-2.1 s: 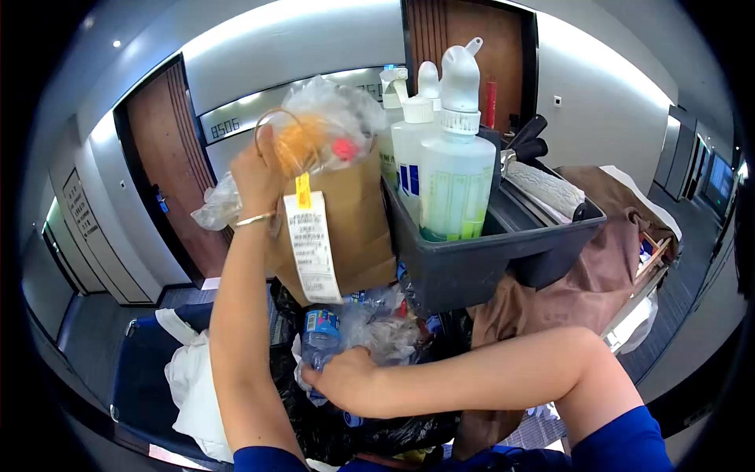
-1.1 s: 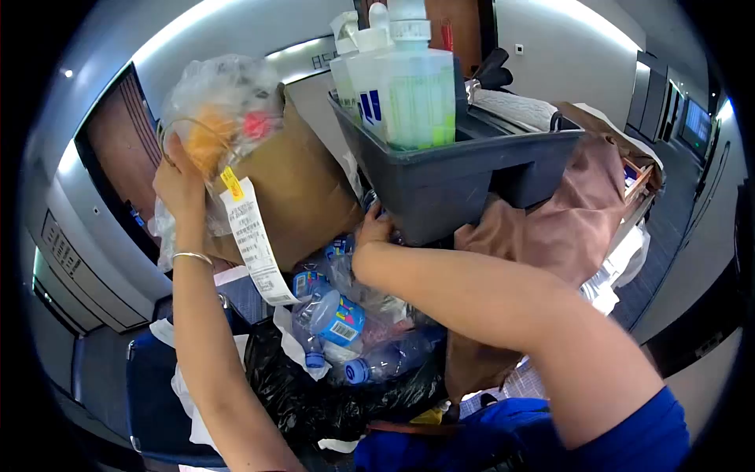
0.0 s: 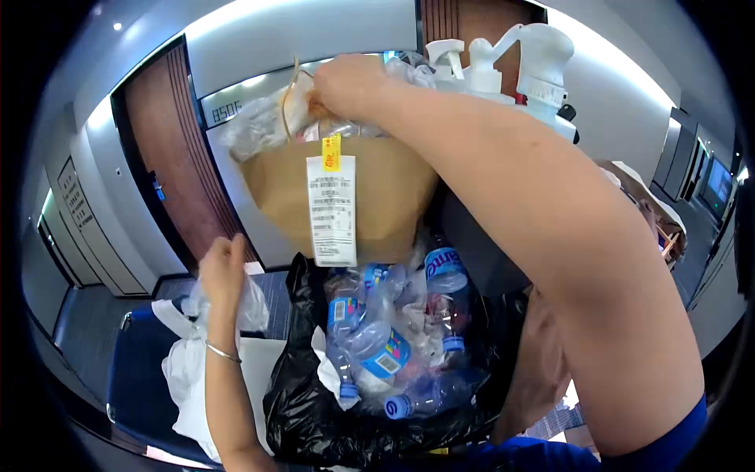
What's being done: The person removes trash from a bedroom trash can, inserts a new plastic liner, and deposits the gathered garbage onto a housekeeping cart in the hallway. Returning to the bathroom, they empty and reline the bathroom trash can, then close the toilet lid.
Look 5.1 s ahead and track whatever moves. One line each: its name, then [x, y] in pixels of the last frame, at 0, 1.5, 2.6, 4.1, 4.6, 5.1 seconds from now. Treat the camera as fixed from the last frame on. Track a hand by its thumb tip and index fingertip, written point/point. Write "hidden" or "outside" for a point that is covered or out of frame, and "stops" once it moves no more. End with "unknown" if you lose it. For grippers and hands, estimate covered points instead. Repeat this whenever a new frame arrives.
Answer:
brown paper bag of trash with receipt: [336, 189] [356, 274] hidden hidden hidden hidden
empty clear plastic liner: [242, 304] [297, 315] hidden hidden hidden hidden
left hand: [240, 241]/[233, 251] [323, 237]/[312, 208] [539, 204]/[526, 188] unknown
right hand: [317, 104]/[334, 93] [364, 227]/[364, 219] [664, 373]/[668, 381] unknown

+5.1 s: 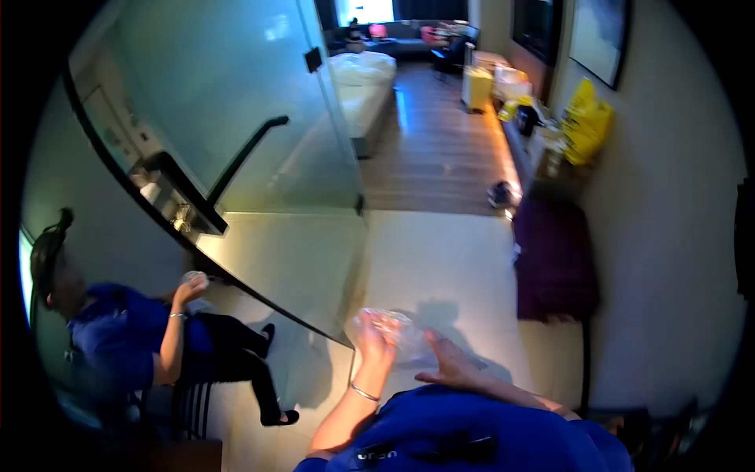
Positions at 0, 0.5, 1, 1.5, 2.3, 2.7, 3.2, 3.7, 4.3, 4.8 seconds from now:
empty clear plastic liner: [395, 335] [350, 251] [355, 244] [318, 248] [247, 245] [237, 296] [204, 411] [191, 354] [186, 284] [157, 276]
frosted glass door with long black handle: [254, 159] [254, 159] [229, 150] [214, 161] [210, 126] [210, 128] [167, 142] [134, 156] stops
opaque door with short black handle: hidden hidden hidden [120, 393] [120, 393] [120, 393] [120, 393] [102, 395] [96, 277] [106, 286]
left hand: [364, 310]/[373, 314] [300, 248]/[306, 253] [323, 261]/[328, 260] [293, 266]/[299, 264] [222, 267]/[229, 267] [198, 328]/[203, 332] [157, 428]/[156, 433] [154, 390]/[157, 397] [174, 262]/[174, 266] [135, 293]/[141, 292]
right hand: [425, 367]/[427, 332] [264, 189]/[256, 178] [196, 210]/[187, 189] [156, 208]/[157, 194] [181, 139]/[189, 133] [208, 126]/[208, 123] [212, 122]/[214, 120] [218, 223]/[216, 224] [129, 254]/[124, 251] [127, 248]/[129, 246]

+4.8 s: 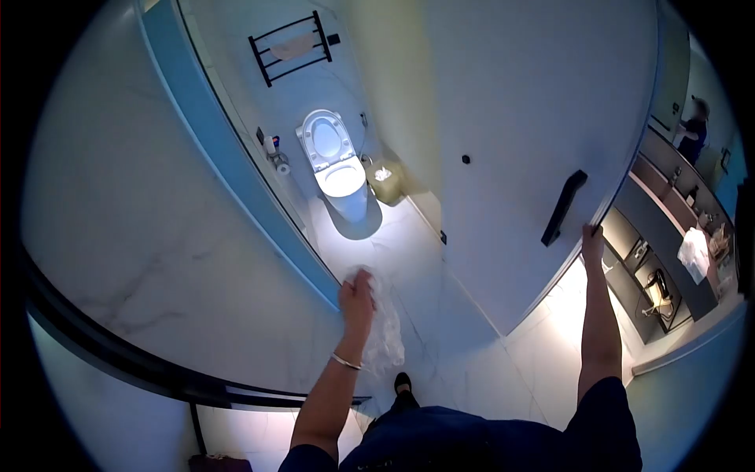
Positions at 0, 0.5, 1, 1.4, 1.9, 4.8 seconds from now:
empty clear plastic liner: [381, 330] [399, 328] [376, 268] [375, 212] [390, 198] hidden
left hand: [367, 274]/[373, 286] [462, 389]/[473, 375] [361, 259]/[359, 248] [354, 238]/[353, 236] [371, 206]/[379, 208] unknown
right hand: [584, 228]/[591, 230] [416, 312]/[402, 307] [386, 260]/[384, 255] [397, 186]/[393, 187] [400, 174]/[397, 175] unknown

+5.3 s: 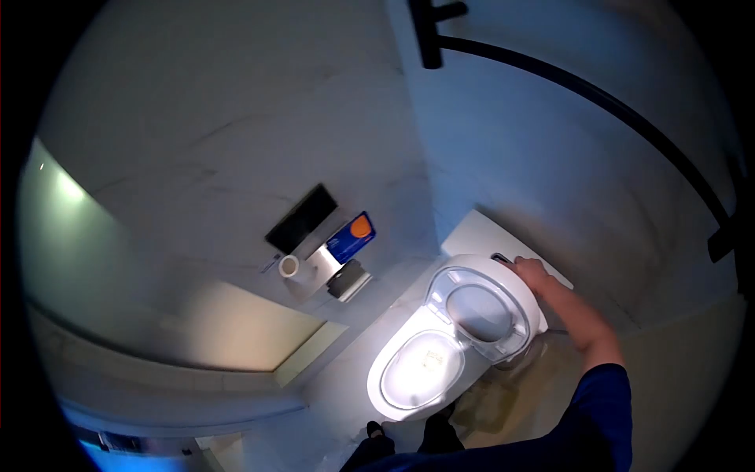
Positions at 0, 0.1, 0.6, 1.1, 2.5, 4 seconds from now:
empty clear plastic liner: hidden hidden hidden hidden [314, 451] [246, 469]
white paper cup: [294, 268] [294, 268] [294, 268] [390, 423] hidden hidden
yellow-green trash can: [486, 405] [486, 405] [486, 405] [486, 405] [399, 464] outside
clear bag of used tissues: [483, 404] [483, 404] [483, 404] [483, 404] [396, 465] outside

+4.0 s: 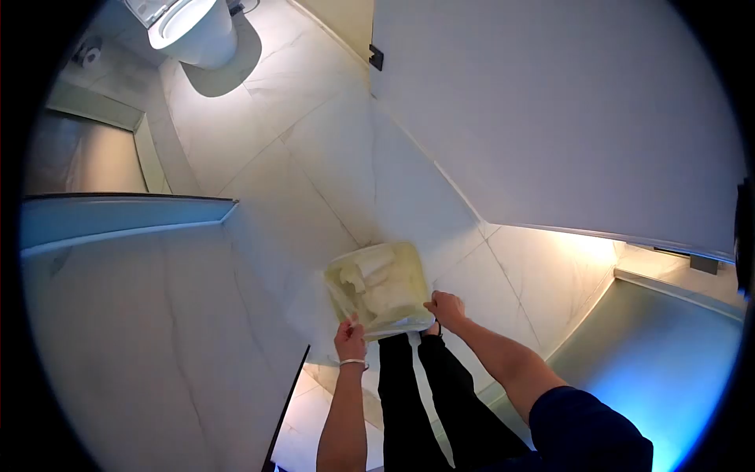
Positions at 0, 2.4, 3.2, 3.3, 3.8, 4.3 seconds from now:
clear bag of used tissues: [380, 293] [47, 259] hidden hidden hidden hidden
left hand: [360, 324]/[358, 317] [96, 389]/[99, 388] unknown
right hand: [427, 305]/[436, 305] [36, 227]/[37, 227] unknown

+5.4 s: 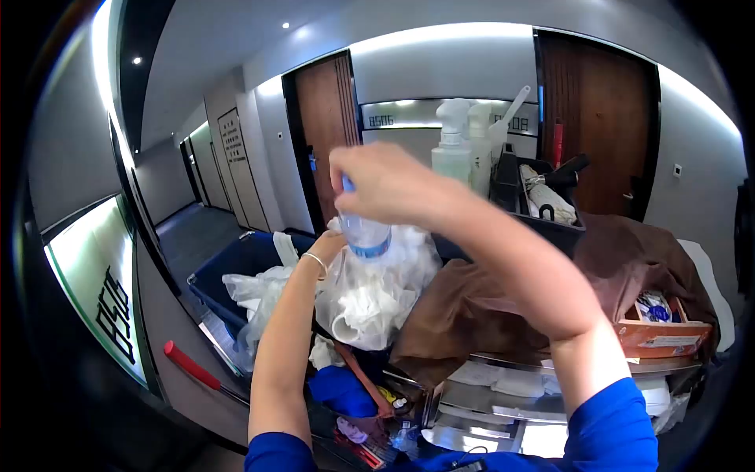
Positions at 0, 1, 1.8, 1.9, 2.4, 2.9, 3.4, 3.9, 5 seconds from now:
empty clear plastic liner: [254, 309] [265, 322] [353, 409] [373, 415] outside hidden hidden hidden hidden
white paper cup: [346, 327] [348, 297] [359, 307] [359, 307] hidden hidden hidden hidden hidden
clear bag of used tissues: [375, 293] [382, 294] [380, 308] [380, 308] hidden hidden hidden hidden hidden
clear water bottle with blue label: [365, 224] [374, 285] hidden hidden hidden hidden hidden hidden hidden
left hand: [350, 230]/[353, 232] [327, 242]/[325, 231] [493, 461]/[488, 453] outside/[501, 471] unknown
right hand: [350, 197]/[352, 182] [368, 279]/[365, 262] [376, 280]/[375, 271] [383, 298]/[385, 285] unknown

